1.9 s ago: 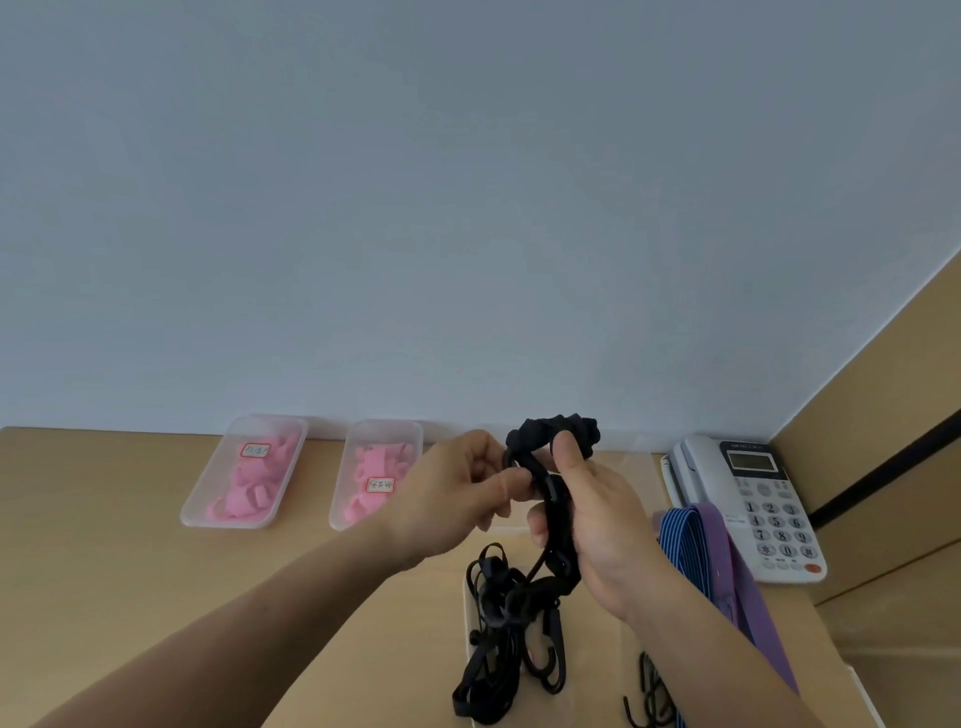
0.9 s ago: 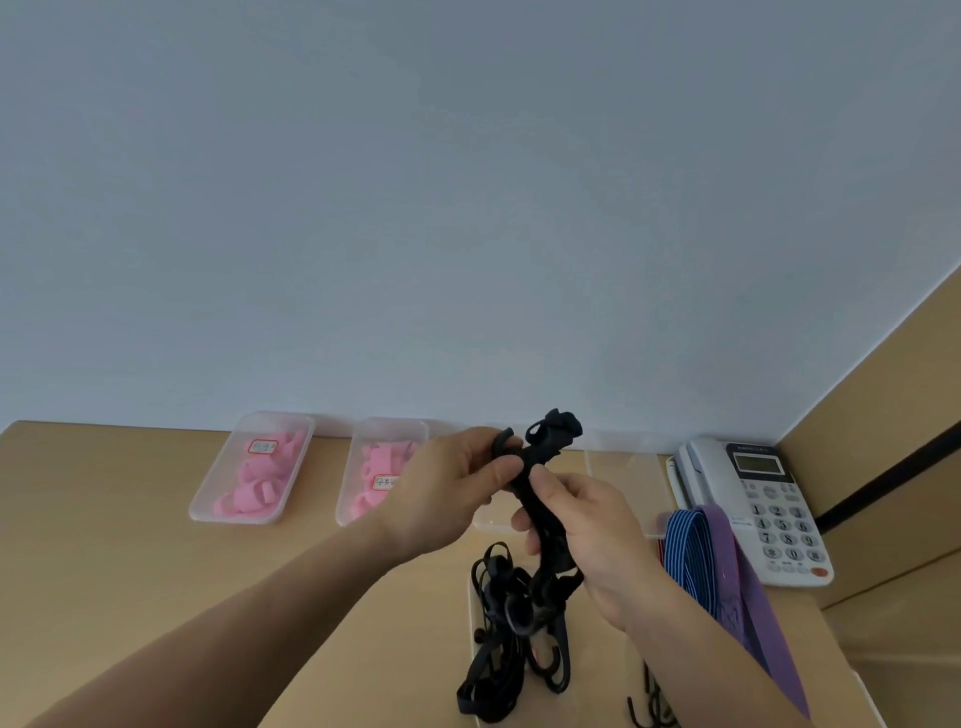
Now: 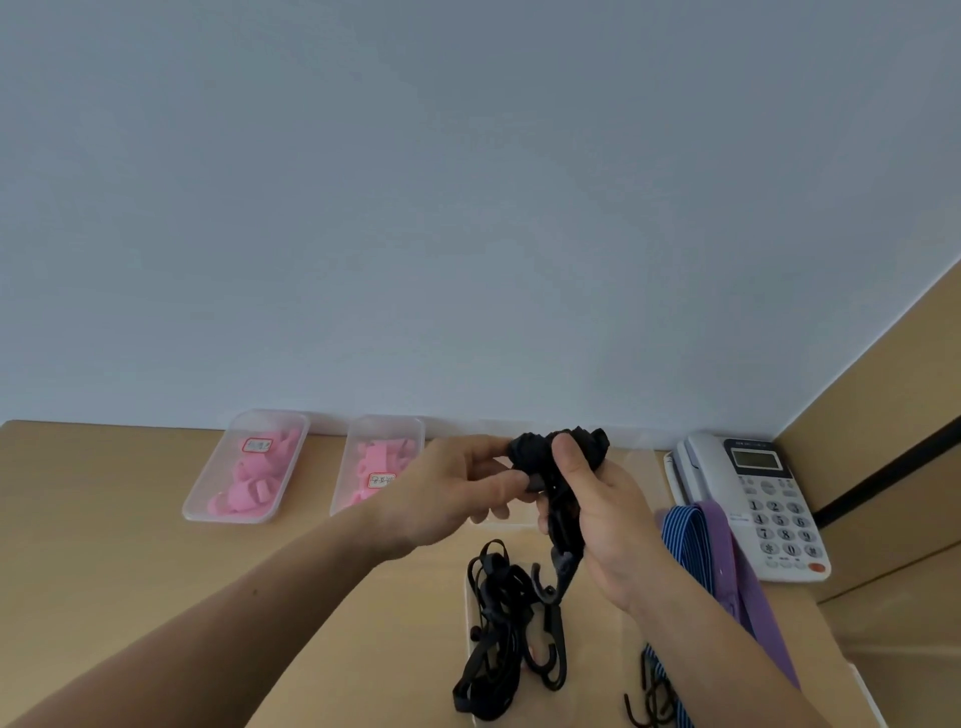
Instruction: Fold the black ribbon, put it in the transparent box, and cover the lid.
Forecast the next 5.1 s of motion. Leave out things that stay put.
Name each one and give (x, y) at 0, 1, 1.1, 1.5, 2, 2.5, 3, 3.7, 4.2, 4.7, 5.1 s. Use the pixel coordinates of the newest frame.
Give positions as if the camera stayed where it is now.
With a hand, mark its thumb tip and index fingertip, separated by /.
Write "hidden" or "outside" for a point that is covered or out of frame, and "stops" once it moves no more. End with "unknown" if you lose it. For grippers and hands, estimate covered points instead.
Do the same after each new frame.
black ribbon strap with hooks: (556, 468) (550, 469) (549, 469) (537, 468) (541, 468) (529, 450) (513, 486) (463, 476) (414, 472) (382, 458) (420, 472)
left hand: (522, 475)/(541, 452) (513, 485)/(525, 433) (517, 485)/(527, 431) (499, 468)/(521, 427) (522, 465)/(543, 453) (539, 479)/(515, 418) (520, 486)/(530, 489) (462, 473)/(504, 469) (405, 483)/(469, 467) (378, 476)/(432, 456) (416, 488)/(445, 478)
right hand: (559, 434)/(523, 463) (540, 461)/(535, 487) (540, 460)/(532, 483) (547, 434)/(502, 470) (544, 458)/(517, 461) (540, 451)/(528, 472) (543, 451)/(518, 466) (492, 449)/(493, 454) (446, 472)/(452, 429) (404, 469)/(394, 464) (407, 505)/(422, 473)

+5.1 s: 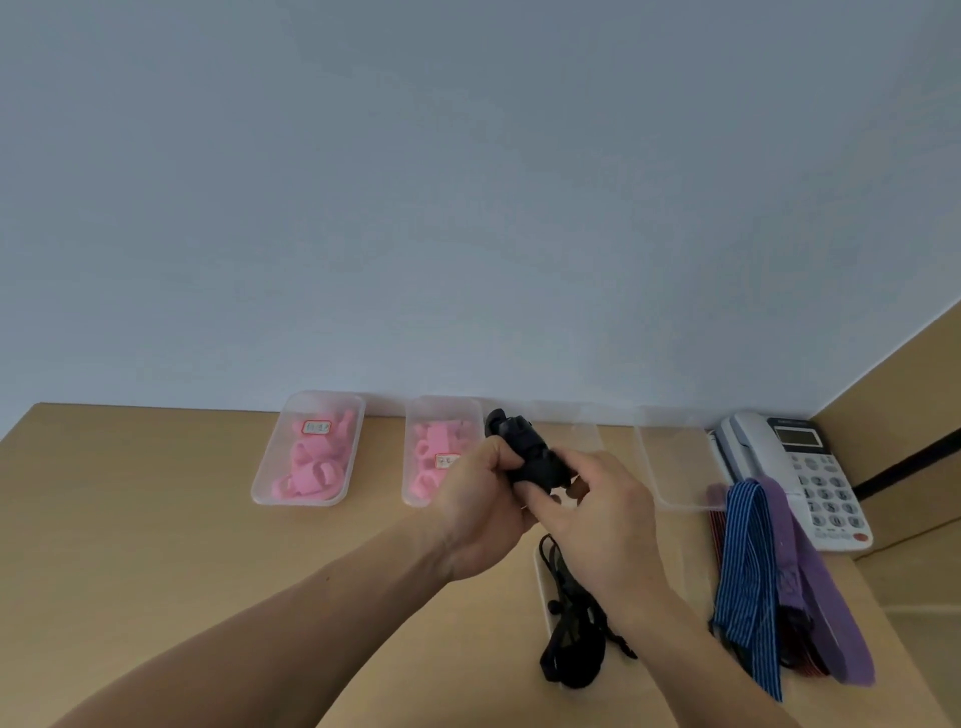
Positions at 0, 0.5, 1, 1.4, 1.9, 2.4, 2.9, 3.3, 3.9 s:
black ribbon strap with hooks: (530, 453) (584, 440) (569, 424) (563, 430) (564, 429) (564, 433) (562, 431) (564, 434) (566, 464)
left hand: (526, 469)/(556, 459) (579, 452)/(550, 416) (559, 422)/(556, 406) (550, 436)/(540, 434) (546, 433)/(540, 434) (548, 436)/(544, 448) (540, 437)/(541, 437) (544, 454)/(546, 425) (547, 460)/(548, 428)
right hand: (521, 486)/(533, 454) (588, 466)/(591, 441) (585, 435)/(569, 414) (576, 434)/(560, 414) (578, 446)/(575, 423) (576, 447)/(577, 429) (576, 443)/(575, 423) (579, 445)/(578, 424) (585, 459)/(586, 446)

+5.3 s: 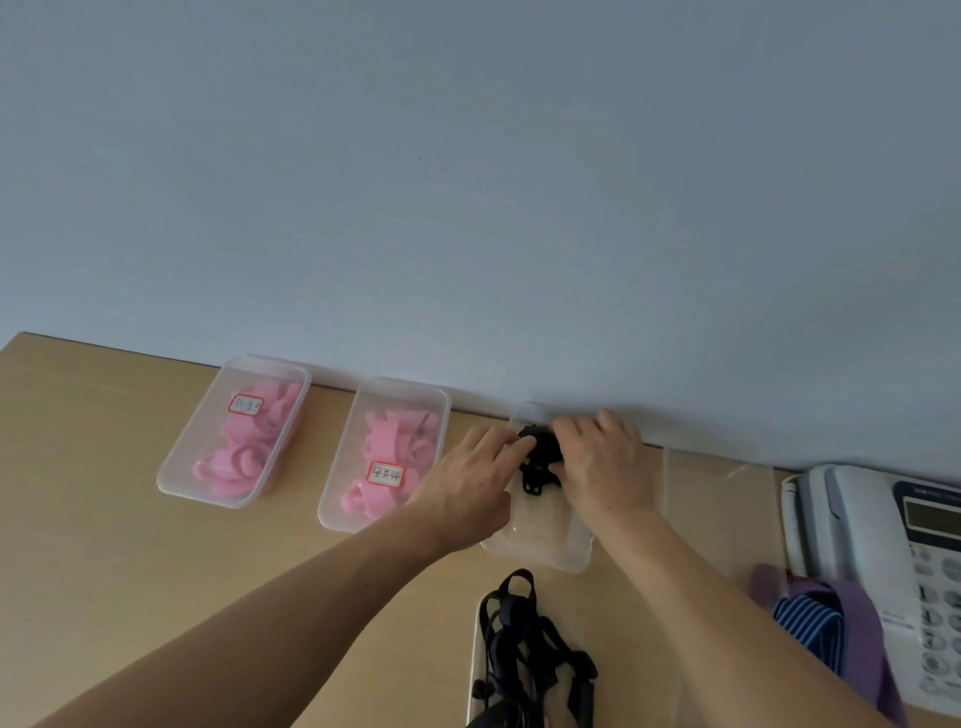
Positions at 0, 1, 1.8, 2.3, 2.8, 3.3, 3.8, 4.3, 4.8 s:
black ribbon strap with hooks: (539, 458) (545, 454) (552, 499) stops
black ribbon strap with hooks: (526, 657) (526, 657) (526, 657) (534, 663) (522, 662) (505, 677) (566, 661) (576, 657) (579, 643)
left hand: (484, 513)/(518, 453) (511, 474)/(532, 455) (506, 616)/(537, 563) (514, 712)/(554, 652) (582, 667)/(585, 628) (523, 695)/outside (514, 641)/(518, 692) (535, 627)/(525, 622) (551, 653)/(540, 676)
right hand: (563, 490)/(569, 458) (559, 471)/(566, 448) (557, 630)/(568, 589) outside/(595, 720) (630, 704)/(637, 686) (625, 724)/(605, 685) (570, 594)/(542, 604) (576, 578)/(510, 643) (629, 621)/(536, 625)

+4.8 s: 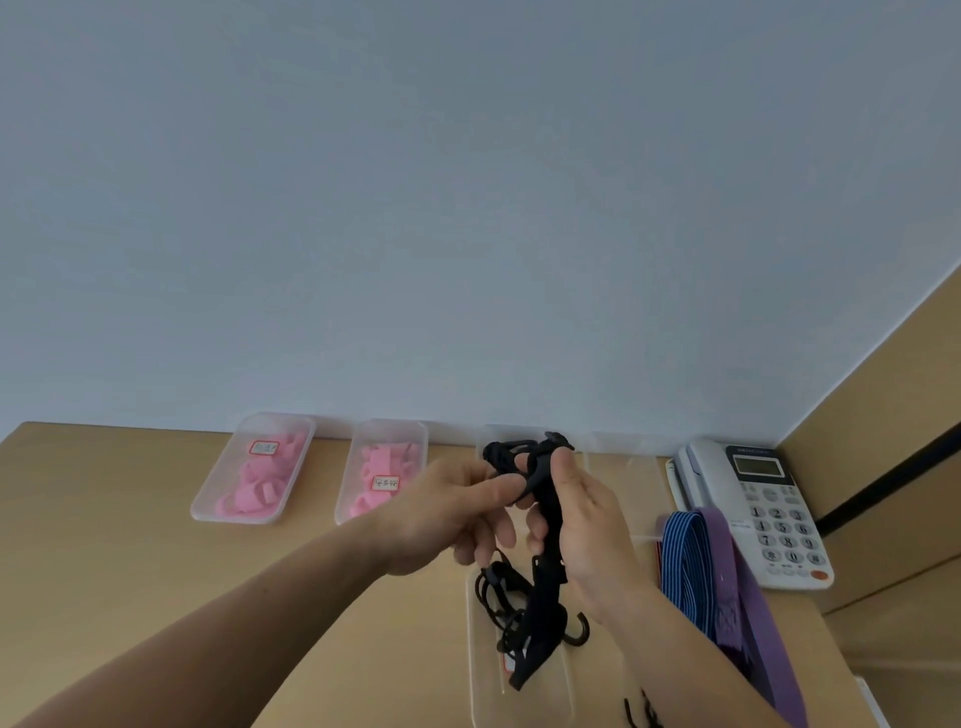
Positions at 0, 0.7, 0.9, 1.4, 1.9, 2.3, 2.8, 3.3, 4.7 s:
black ribbon strap with hooks: (544, 560) (550, 567) (563, 549) (562, 545) (555, 535) (551, 544) (553, 538) (560, 526) (557, 511)
left hand: (523, 479)/(519, 507) (491, 504)/(513, 502) (518, 516)/(521, 482) (531, 505)/(501, 523) (500, 509)/(520, 493) (517, 493)/(521, 494) (514, 491)/(524, 485) (510, 507)/(528, 450) (512, 465)/(539, 483)
right hand: (556, 448)/(513, 483) (555, 473)/(514, 516) (577, 465)/(530, 492) (568, 482)/(528, 525) (557, 490)/(530, 533) (549, 502)/(525, 523) (554, 489)/(531, 523) (576, 463)/(527, 488) (560, 463)/(534, 520)

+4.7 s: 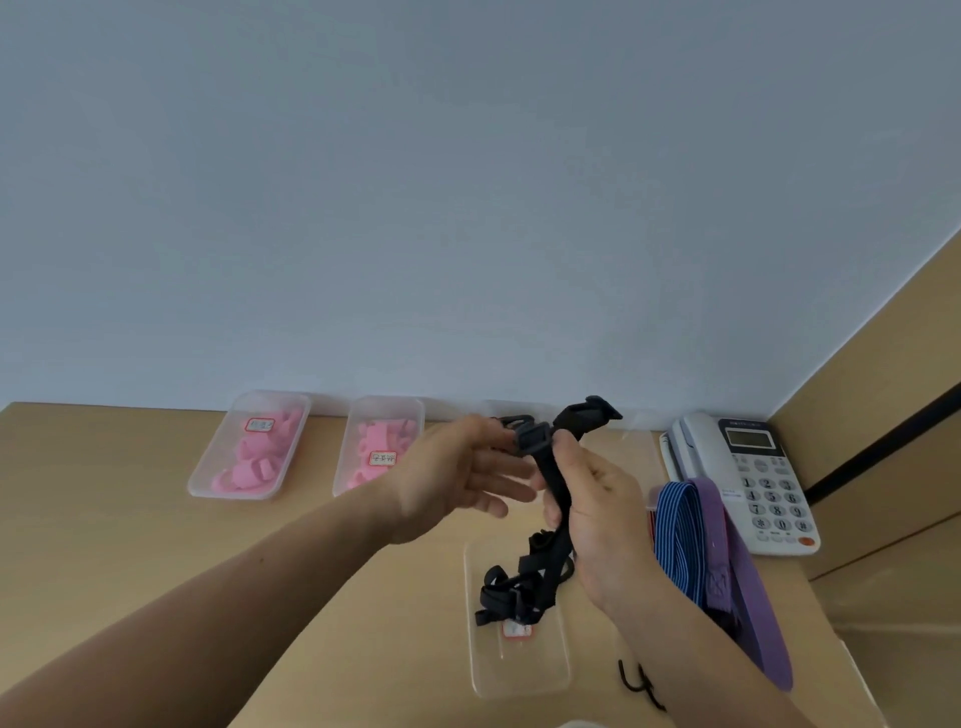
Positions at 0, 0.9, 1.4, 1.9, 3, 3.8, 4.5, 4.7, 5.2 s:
black ribbon strap with hooks: (554, 482) (558, 493) (558, 478) (541, 475) (537, 448) (533, 477) (537, 489) (536, 487) (525, 464)
left hand: (511, 434)/(537, 452) (515, 455)/(535, 430) (520, 452)/(537, 462) (521, 455)/(515, 430) (518, 445)/(517, 437) (511, 480)/(511, 439) (522, 484)/(523, 474) (515, 491)/(519, 462) (500, 482)/(508, 440)
right hand: (558, 432)/(533, 488) (546, 429)/(520, 461) (553, 446)/(539, 465) (546, 441)/(516, 482) (531, 442)/(519, 474) (541, 455)/(514, 469) (550, 483)/(521, 511) (516, 513)/(517, 518) (529, 479)/(516, 517)

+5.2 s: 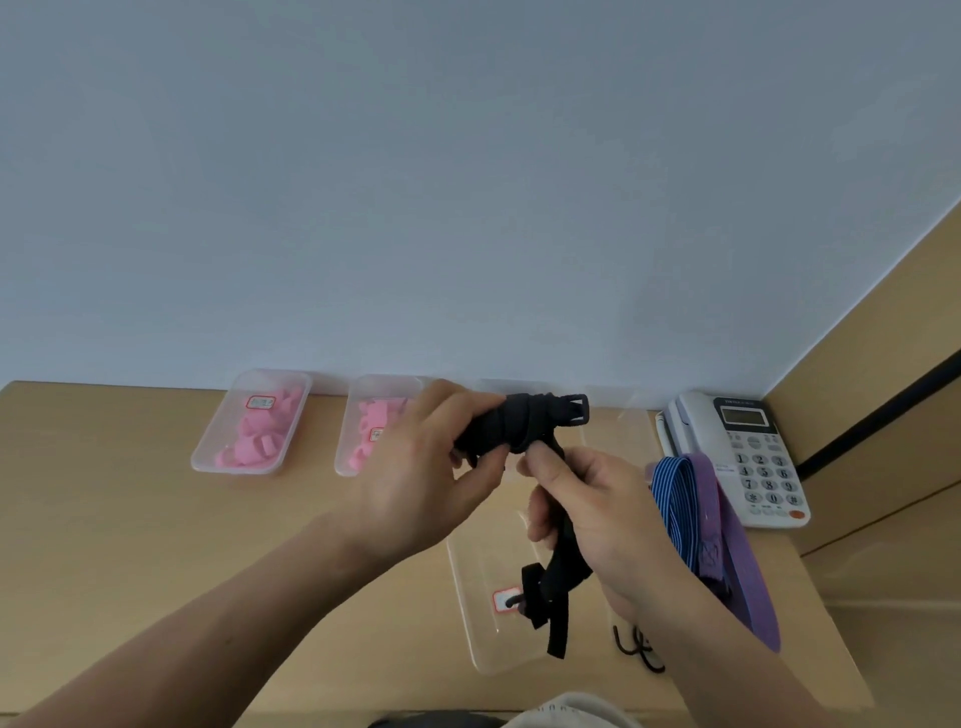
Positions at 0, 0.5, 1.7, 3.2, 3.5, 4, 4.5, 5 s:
black ribbon strap with hooks: (526, 429) (533, 436) (541, 424) (561, 420) (554, 419) (545, 424) (536, 436) (534, 434)
left hand: (501, 446)/(509, 406) (506, 432)/(521, 437) (513, 403)/(526, 448) (503, 445)/(541, 401) (526, 456)/(549, 460) (526, 435)/(514, 385) (527, 460)/(527, 388) (515, 449)/(504, 418)
right hand: (529, 444)/(516, 481) (549, 431)/(539, 479) (558, 427)/(535, 445) (551, 404)/(516, 446) (555, 411)/(514, 451) (543, 431)/(506, 468) (541, 434)/(508, 460) (506, 478)/(500, 462)

